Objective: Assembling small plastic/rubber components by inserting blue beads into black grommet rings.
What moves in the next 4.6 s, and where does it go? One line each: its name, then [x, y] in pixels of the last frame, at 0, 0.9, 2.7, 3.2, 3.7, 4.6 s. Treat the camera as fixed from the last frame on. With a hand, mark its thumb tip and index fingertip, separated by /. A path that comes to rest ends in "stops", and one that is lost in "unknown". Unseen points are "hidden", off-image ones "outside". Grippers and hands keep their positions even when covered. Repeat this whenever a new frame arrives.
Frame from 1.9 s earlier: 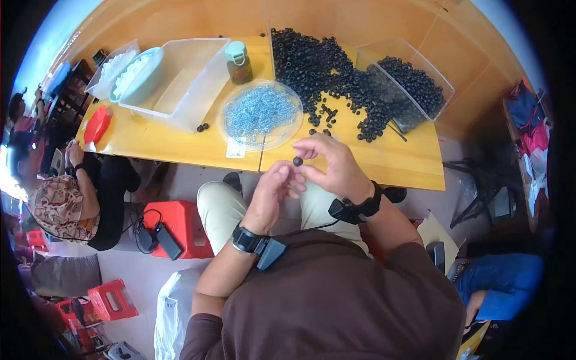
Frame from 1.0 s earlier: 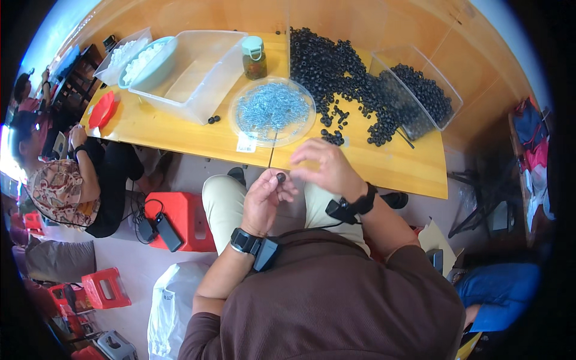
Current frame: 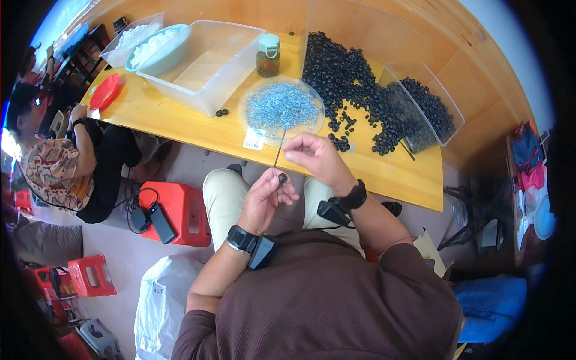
black grommet ring: [283, 178] [282, 183] [294, 193] [296, 194] [290, 189] [290, 188]
left hand: [275, 176]/[286, 180] [273, 181]/[285, 186] [286, 188]/[298, 193] [286, 188]/[304, 190] [279, 183]/[294, 184] [281, 184]/[292, 189]
right hand: [288, 156]/[284, 151] [329, 153]/[329, 149] [305, 183]/[296, 183] [304, 188]/[294, 186] [292, 199]/[293, 180] [291, 195]/[294, 180]

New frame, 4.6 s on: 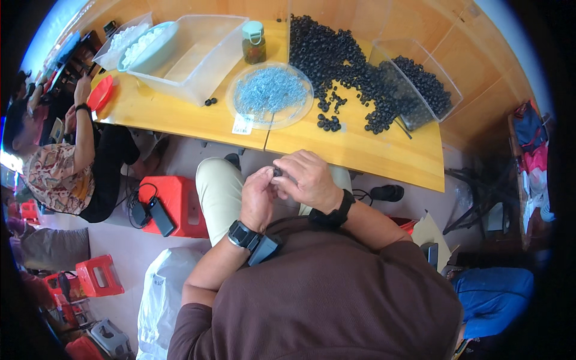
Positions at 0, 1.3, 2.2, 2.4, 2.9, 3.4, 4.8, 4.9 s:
black grommet ring: hidden hidden hidden hidden hidden [301, 165] [290, 181] [290, 179]
left hand: [268, 168]/[280, 174] [269, 171]/[287, 175] [262, 171]/[278, 176] [266, 171]/[281, 176] [264, 174]/[280, 180] [279, 170]/[297, 170] [281, 176]/[295, 177] [282, 177]/[296, 177]
right hand: [278, 179]/[280, 163] [277, 185]/[281, 171] [361, 108]/[365, 101] [423, 74]/[430, 63] [334, 121]/[338, 119] [306, 170]/[303, 153] [295, 184]/[290, 174] [296, 183]/[291, 174]

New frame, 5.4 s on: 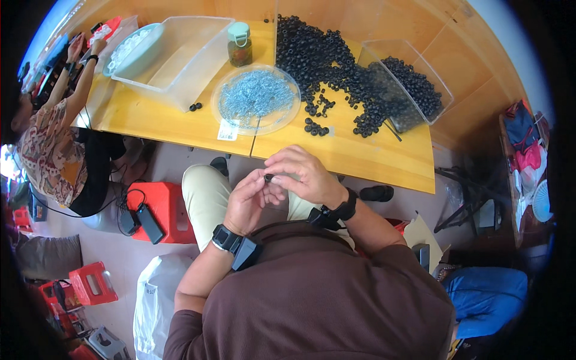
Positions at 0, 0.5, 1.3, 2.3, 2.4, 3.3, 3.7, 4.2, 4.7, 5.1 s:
black grommet ring: [268, 177] [261, 174] [254, 172] [263, 180] [256, 175] [258, 175] [257, 176] [262, 174] stops
small blue metallic insert: hidden hidden hidden [275, 100] [278, 96] [255, 173] [256, 175] hidden hidden hidden
left hand: [261, 176]/[274, 178] [252, 172]/[263, 175] [246, 170]/[257, 174] [254, 178]/[265, 181] [247, 173]/[259, 176] [250, 173]/[262, 173] [251, 174]/[264, 175] [255, 172]/[269, 172] stops
right hand: [278, 177]/[272, 173] [328, 113]/[330, 111] [273, 113]/[273, 114] [283, 104]/[278, 98] [283, 103]/[277, 97] [262, 172]/[257, 169] [265, 177]/[259, 172] [268, 179]/[263, 169] stops

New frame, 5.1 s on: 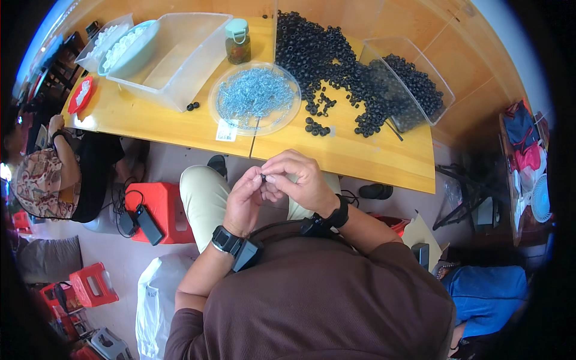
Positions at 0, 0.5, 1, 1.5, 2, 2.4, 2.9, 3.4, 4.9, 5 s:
black grommet ring: [264, 177] [262, 176] [265, 178] [261, 182] [264, 178] [262, 178] [258, 181] [253, 187] [256, 183] [256, 182]
small blue metallic insert: hidden hidden hidden hidden [264, 178] [262, 178] [258, 180] [253, 187] [256, 182] [256, 181]
small black plastic plug: hidden hidden hidden hidden hidden hidden hidden [330, 104] [256, 175] [255, 176]
left hand: [258, 175]/[270, 175] [254, 173]/[269, 174] [258, 176]/[270, 178] [253, 176]/[267, 177] [254, 175]/[268, 178] [254, 177]/[267, 180] [246, 182]/[265, 182] [242, 190]/[262, 183] [245, 183]/[264, 183] [245, 182]/[264, 182]
right hand: [272, 180]/[267, 173] [273, 178]/[267, 173] [276, 178]/[269, 175] [270, 185]/[262, 175] [277, 181]/[271, 174] [287, 171]/[280, 162] [323, 117]/[325, 115] [335, 107]/[332, 101] [264, 176]/[256, 171] [264, 177]/[256, 172]

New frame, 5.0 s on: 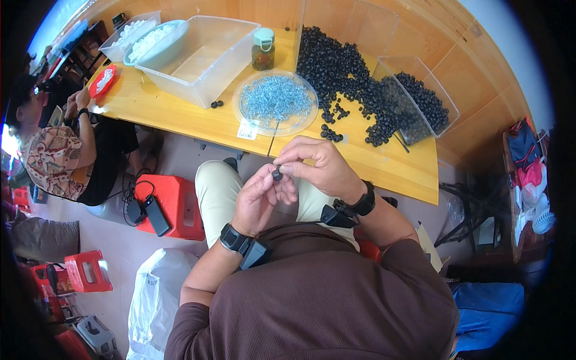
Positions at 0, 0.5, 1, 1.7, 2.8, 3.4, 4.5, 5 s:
small black plastic plug: [278, 167] [278, 171] [281, 171] [280, 172] [282, 175] hidden [286, 174] [288, 175]
left hand: [268, 173]/[284, 176] [270, 171]/[285, 177] [273, 172]/[287, 177] [272, 172]/[284, 175] [273, 175]/[286, 178] [274, 174]/[288, 178] [278, 175]/[291, 178] [278, 175]/[295, 181]
right hand: [286, 169]/[279, 164] [288, 170]/[281, 165] [288, 176]/[284, 166] [282, 180]/[283, 166] [282, 183]/[281, 169] [282, 186]/[280, 168] [289, 183]/[288, 165] [290, 182]/[288, 164]

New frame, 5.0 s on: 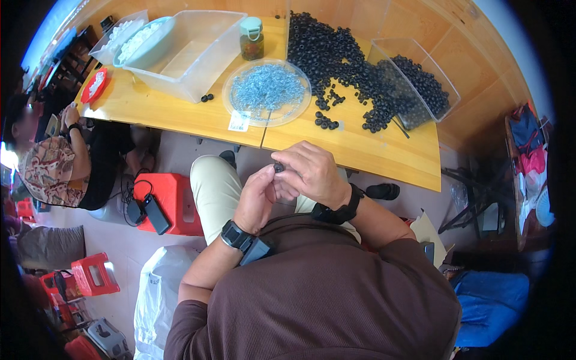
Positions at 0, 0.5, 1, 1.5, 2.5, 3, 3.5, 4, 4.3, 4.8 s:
black grommet ring: [278, 167] [275, 172] [274, 170] [274, 169] [279, 174] [281, 175] [282, 176] [283, 178] [283, 179] [285, 170]
left hand: [270, 167]/[288, 172] [265, 170]/[284, 176] [268, 166]/[281, 168] [267, 165]/[283, 172] [271, 168]/[286, 183] [269, 168]/[280, 183] [273, 169]/[285, 183] [274, 171]/[288, 192] stops
right hand: [282, 174]/[279, 155] [278, 176]/[276, 162] [276, 175]/[273, 160] [278, 175]/[280, 163] [283, 181]/[286, 169] [276, 180]/[285, 170] [280, 181]/[295, 170] [284, 183]/[300, 173] [281, 184]/[299, 174] [288, 180]/[304, 168]

